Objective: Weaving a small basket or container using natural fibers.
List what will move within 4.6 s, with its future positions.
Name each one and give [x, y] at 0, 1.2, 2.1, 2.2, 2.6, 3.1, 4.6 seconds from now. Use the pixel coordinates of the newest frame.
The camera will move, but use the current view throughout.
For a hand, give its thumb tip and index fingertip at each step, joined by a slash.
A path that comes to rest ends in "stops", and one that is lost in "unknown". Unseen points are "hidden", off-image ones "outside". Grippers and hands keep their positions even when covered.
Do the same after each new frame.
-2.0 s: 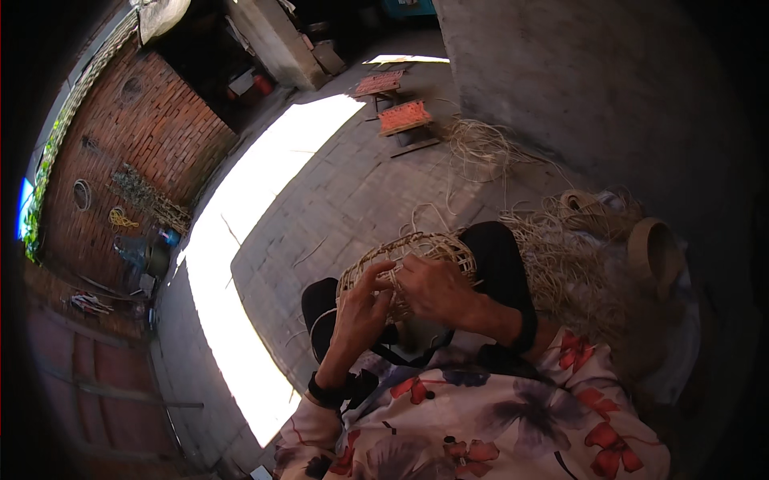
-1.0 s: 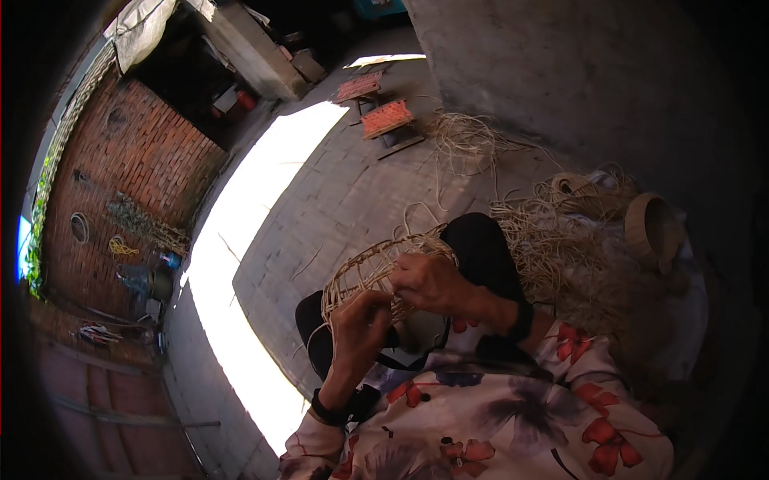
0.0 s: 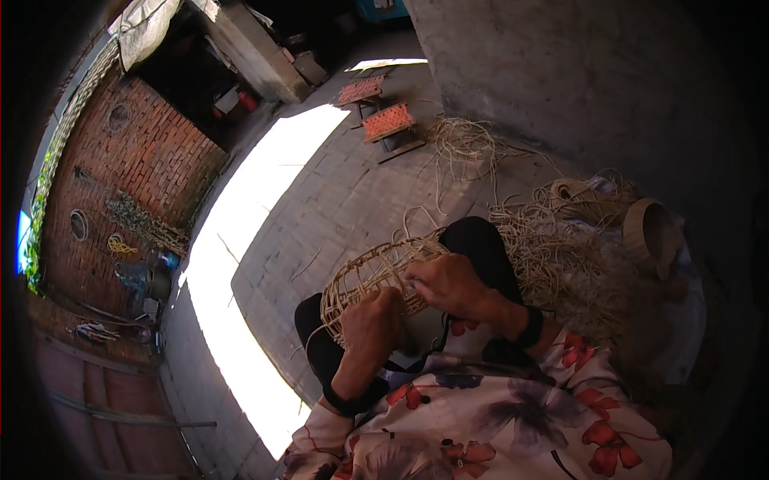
partly woven fiber basket: [386, 274] [383, 293] [387, 287] [388, 286] stops
left hand: [400, 300]/[394, 299] [335, 320]/[334, 311] [356, 314]/[352, 304] [358, 313]/[356, 305] [367, 316]/[365, 311] [404, 299]/[404, 288] [440, 298]/[435, 291]
right hand: [416, 285]/[409, 277] [439, 278]/[444, 281] [436, 284]/[440, 284] [435, 286]/[438, 284] [438, 277]/[441, 275] [464, 266]/[467, 267] [447, 292]/[449, 288]

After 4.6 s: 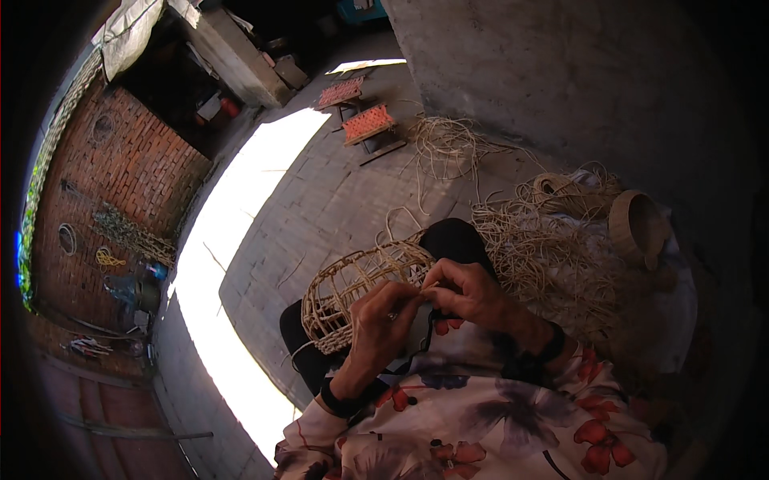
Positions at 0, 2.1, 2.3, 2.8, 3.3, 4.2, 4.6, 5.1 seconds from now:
partly woven fiber basket: [364, 286] [370, 274] [370, 272] [373, 269] [374, 267] [379, 276] [365, 286] [363, 279]
left hand: [420, 300]/[414, 294] [385, 287]/[383, 289] [384, 287]/[382, 287] [391, 284]/[389, 282] [395, 285]/[392, 282] [386, 293]/[383, 294] [346, 311]/[342, 313] [345, 310]/[344, 307]
right hand: [427, 294]/[429, 290] [401, 290]/[398, 285] [402, 291]/[398, 287] [404, 290]/[404, 279] [405, 279]/[409, 274] [405, 257]/[401, 243] [377, 270]/[378, 261] [368, 308]/[371, 303]

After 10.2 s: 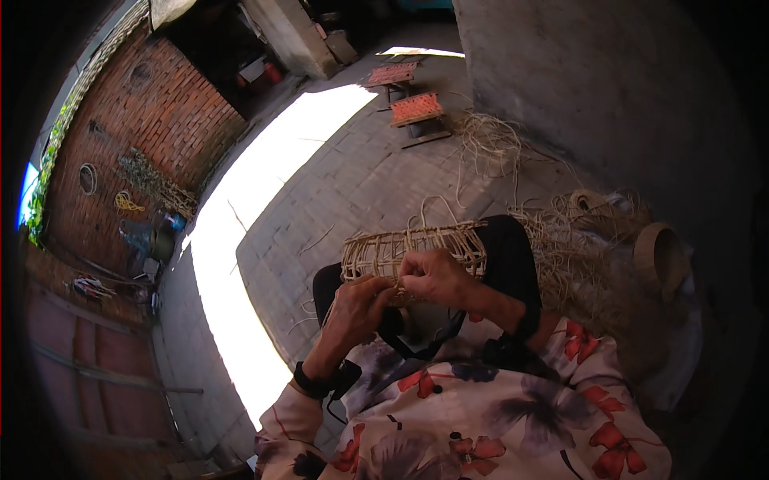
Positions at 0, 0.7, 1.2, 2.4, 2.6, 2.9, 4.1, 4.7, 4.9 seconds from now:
partly woven fiber basket: [402, 258] [407, 266] [415, 269] [410, 257] [407, 257] [408, 269] [396, 271] [399, 271] [411, 263]
left hand: [390, 295]/[390, 287] [384, 292]/[385, 290] [409, 295]/[404, 291] [403, 288]/[398, 282] [397, 291]/[396, 281] [382, 279]/[380, 270] [368, 301]/[365, 298] [380, 298]/[376, 295] [391, 294]/[388, 290]
right hand: [405, 279]/[407, 279] [438, 271]/[430, 261] [439, 247]/[431, 238] [421, 281]/[412, 273] [417, 286]/[416, 280] [430, 282]/[429, 276] [443, 263]/[432, 256] [432, 258]/[422, 228] [445, 243]/[433, 212]

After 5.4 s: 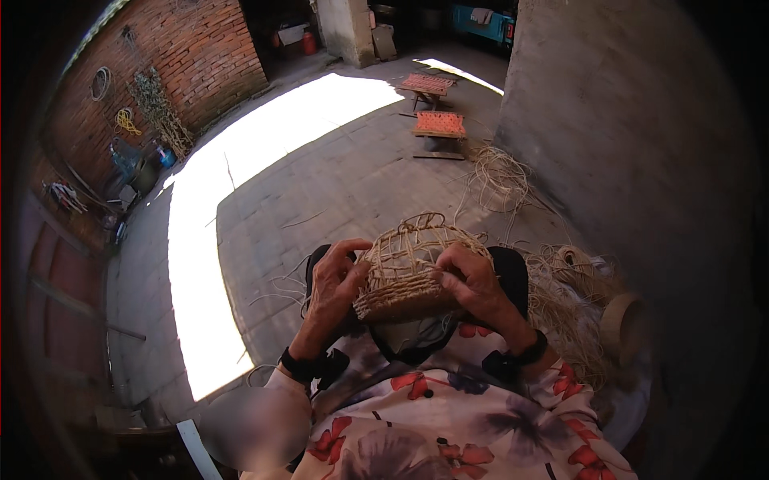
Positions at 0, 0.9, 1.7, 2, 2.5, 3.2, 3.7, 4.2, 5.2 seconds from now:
partly woven fiber basket: [412, 271] [412, 272] [411, 270] [409, 271] [416, 268] [426, 271] [420, 275] [420, 275] [438, 276]
left hand: [373, 272]/[376, 262] [380, 293]/[374, 291] [379, 294]/[371, 293] [389, 299]/[380, 295] [447, 296]/[435, 288] [385, 272]/[384, 257] [332, 309]/[327, 308] [378, 281]/[382, 265] [406, 294]/[411, 284]
right hand: [437, 278]/[435, 263] [454, 264]/[444, 257] [452, 258]/[440, 245] [434, 249]/[427, 239] [478, 256]/[473, 240] [477, 252]/[475, 244] [476, 252]/[471, 247] [477, 251]/[474, 245] [475, 291]/[465, 279]

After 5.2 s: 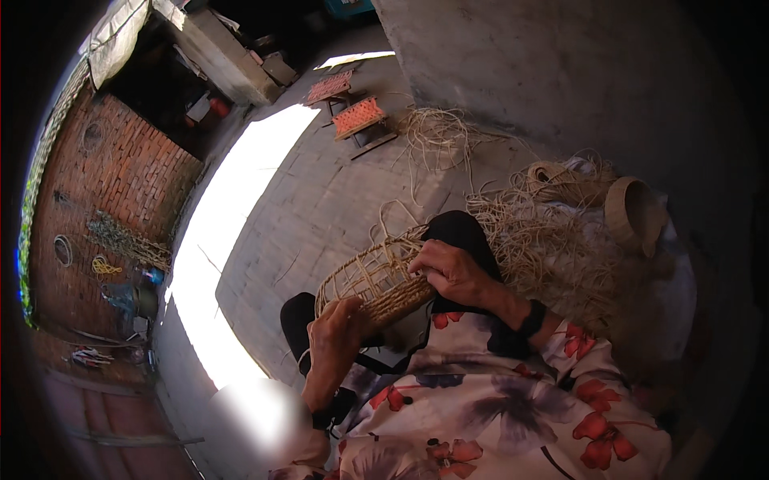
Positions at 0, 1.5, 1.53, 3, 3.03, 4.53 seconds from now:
partly woven fiber basket: [379, 286] [354, 302] [354, 302] [353, 304] [352, 304] [337, 305]
left hand: [360, 315]/[359, 304] [305, 301]/[304, 299] [307, 300]/[306, 299] [341, 324]/[335, 301] [343, 325]/[341, 305] [307, 313]/[304, 295]
right hand: [432, 276]/[413, 272] [326, 342]/[309, 301] [324, 335]/[311, 296] [377, 297]/[362, 299] [373, 302]/[361, 303] [343, 308]/[315, 279]

